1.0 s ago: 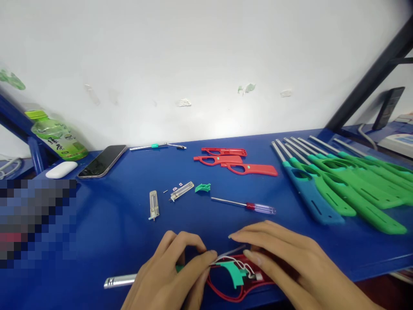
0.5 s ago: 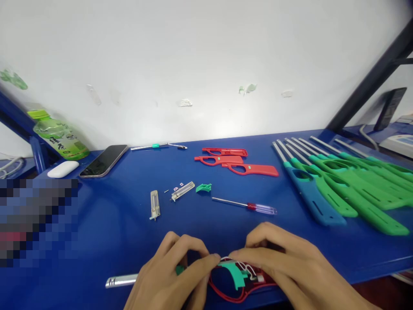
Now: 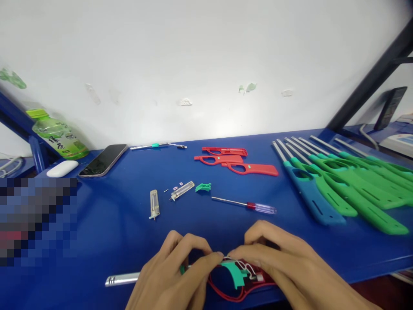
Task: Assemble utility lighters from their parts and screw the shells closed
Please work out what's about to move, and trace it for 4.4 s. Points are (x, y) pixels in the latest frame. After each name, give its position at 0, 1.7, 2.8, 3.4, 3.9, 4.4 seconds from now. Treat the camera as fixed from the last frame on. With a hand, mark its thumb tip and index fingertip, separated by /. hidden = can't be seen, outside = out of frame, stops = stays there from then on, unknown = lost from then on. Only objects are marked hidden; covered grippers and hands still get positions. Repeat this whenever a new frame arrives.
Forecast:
right hand: (262, 268)/(228, 256) (253, 261)/(229, 254) (259, 262)/(229, 256) (259, 261)/(228, 256) (253, 257)/(235, 259) (258, 249)/(243, 253)

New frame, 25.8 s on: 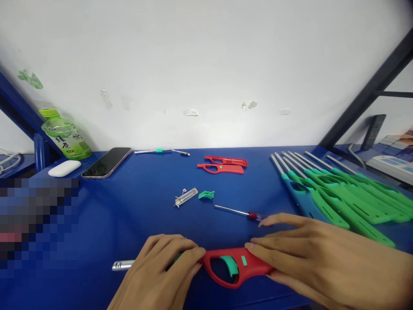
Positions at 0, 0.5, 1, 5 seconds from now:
left hand: (190, 258)/(207, 252) (188, 263)/(205, 256) (185, 261)/(206, 255) (175, 257)/(210, 245)

